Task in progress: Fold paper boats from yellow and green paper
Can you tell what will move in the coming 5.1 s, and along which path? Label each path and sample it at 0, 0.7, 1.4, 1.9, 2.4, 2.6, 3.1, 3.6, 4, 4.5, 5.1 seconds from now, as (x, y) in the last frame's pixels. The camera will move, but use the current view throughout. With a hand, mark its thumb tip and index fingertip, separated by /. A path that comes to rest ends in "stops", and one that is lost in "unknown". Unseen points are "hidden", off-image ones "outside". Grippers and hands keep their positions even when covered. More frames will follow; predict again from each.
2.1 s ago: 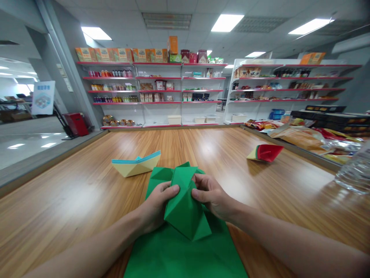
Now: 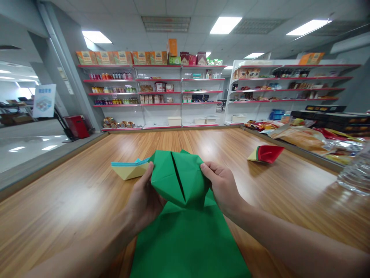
creased green paper sheet: (178, 178) (178, 179) (186, 160) (180, 172) (183, 184) (180, 199) (182, 187) (183, 186) (183, 186) (183, 192) (181, 197)
left hand: (158, 166)/(164, 165) (154, 158)/(151, 160) (190, 192)/(180, 156) (170, 168)/(171, 169) (163, 166)/(170, 163) (166, 169)/(175, 167) (174, 185)/(184, 184) (175, 187)/(184, 183) (175, 187)/(184, 184) (176, 192)/(181, 182) (173, 189)/(182, 186)
right hand: (201, 165)/(198, 172) (206, 157)/(204, 163) (192, 192)/(184, 188) (202, 168)/(201, 153) (202, 162)/(199, 171) (198, 170)/(194, 180) (202, 169)/(194, 172) (203, 171)/(197, 176) (204, 171)/(195, 172) (204, 168)/(195, 170) (204, 172)/(194, 175)

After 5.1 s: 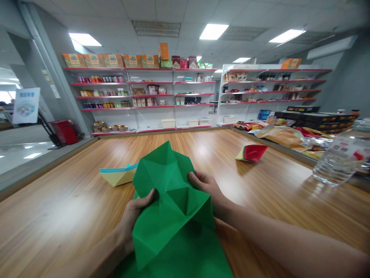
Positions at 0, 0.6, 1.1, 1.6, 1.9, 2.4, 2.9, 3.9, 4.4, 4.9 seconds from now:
creased green paper sheet: (169, 199) (164, 205) (169, 189) (168, 192) (173, 185) (181, 178) (190, 223) (188, 232) (206, 229) (192, 228)
creased green paper sheet: (188, 256) (188, 256) (188, 256) (188, 256) (188, 256) (188, 256) (188, 256) (116, 245) (127, 231) (32, 234)
yellow and blue paper boat: (119, 175) (119, 175) (119, 175) (119, 175) (119, 175) (119, 175) (119, 175) (119, 175) (119, 175) (129, 170)
left hand: (161, 192)/(170, 189) (150, 195)/(159, 197) (159, 198)/(164, 190) (157, 208)/(168, 187) (151, 194)/(157, 180) (142, 182)/(143, 183) (163, 212)/(165, 194) (163, 201)/(160, 190) outside/(148, 209) (47, 217)/(80, 198)
right hand: (191, 174)/(182, 177) (185, 176)/(182, 185) (195, 167)/(196, 177) (190, 167)/(181, 170) (202, 155)/(199, 163) (213, 145)/(216, 155) (193, 178)/(199, 182) (185, 187)/(188, 186) (198, 181)/(195, 177) (190, 181)/(190, 176)

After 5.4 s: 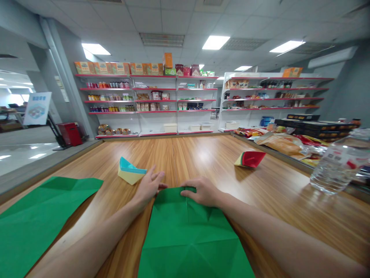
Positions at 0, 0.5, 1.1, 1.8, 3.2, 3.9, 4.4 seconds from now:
creased green paper sheet: (190, 236) (187, 232) (175, 216) (174, 197) (170, 195) (170, 207) (173, 201)
yellow and blue paper boat: (131, 172) (114, 168) stops
left hand: (166, 173)/(160, 167) (167, 191)/(171, 187) (157, 176)/(159, 170) (160, 190)/(164, 178) (154, 177)/(158, 168) (164, 201)/(172, 189) (171, 201)/(172, 187)
right hand: (183, 194)/(180, 189) (182, 189)/(181, 186) (195, 172)/(200, 174) (193, 185)/(187, 175) (194, 188)/(181, 184) (177, 218)/(167, 196) (169, 224)/(170, 200)

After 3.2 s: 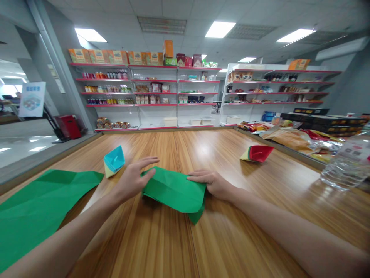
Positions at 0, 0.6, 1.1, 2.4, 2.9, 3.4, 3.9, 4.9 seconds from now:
creased green paper sheet: (175, 190) (176, 203) (179, 196) (178, 194) (176, 200) (180, 209) (178, 206) (171, 203)
left hand: (158, 171)/(162, 162) (168, 196)/(176, 184) (176, 196)/(176, 181) (168, 181)/(161, 169) (166, 184)/(162, 169) (190, 229)/(183, 187) (179, 196)/(171, 176) (154, 232)/(168, 181)
right hand: (200, 183)/(186, 179) (184, 215)/(172, 191) (175, 221)/(175, 195) (188, 188)/(184, 178) (186, 188)/(189, 175) (181, 194)/(178, 177) (184, 197)/(182, 179) (173, 254)/(154, 232)

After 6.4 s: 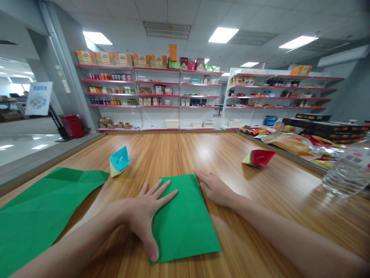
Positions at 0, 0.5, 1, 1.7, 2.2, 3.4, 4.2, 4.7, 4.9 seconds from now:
creased green paper sheet: (183, 214) (177, 210) (176, 210) (176, 208) (176, 184) (180, 184) (184, 192) (183, 182) (182, 185)
left hand: (151, 264)/(177, 190) (145, 253)/(173, 187) (145, 253)/(172, 186) (143, 247)/(172, 196) (164, 187)/(167, 188) (174, 198)/(175, 178) (184, 205)/(182, 191) (182, 192)/(178, 179) (180, 188)/(182, 190)
right hand: (201, 184)/(193, 172) (203, 201)/(184, 194) (206, 221)/(182, 199) (200, 220)/(181, 198) (193, 188)/(191, 195) (194, 183)/(192, 167) (193, 181)/(196, 172) (193, 178)/(188, 177) (193, 180)/(187, 183)

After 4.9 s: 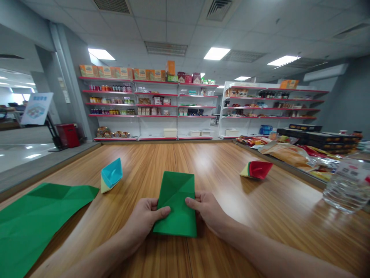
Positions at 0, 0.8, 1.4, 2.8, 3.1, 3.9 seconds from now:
creased green paper sheet: (176, 203) (184, 208) (178, 211) (181, 236) (183, 236) (189, 211)
left hand: (174, 208)/(176, 208) (178, 217)/(177, 193) (173, 204)/(179, 208) (169, 198)/(174, 215) (164, 195)/(171, 208) (184, 229)/(184, 254)
right hand: (188, 198)/(182, 200) (198, 185)/(195, 202) (182, 204)/(178, 201) (182, 204)/(183, 218) (183, 205)/(181, 219) (193, 190)/(197, 205)

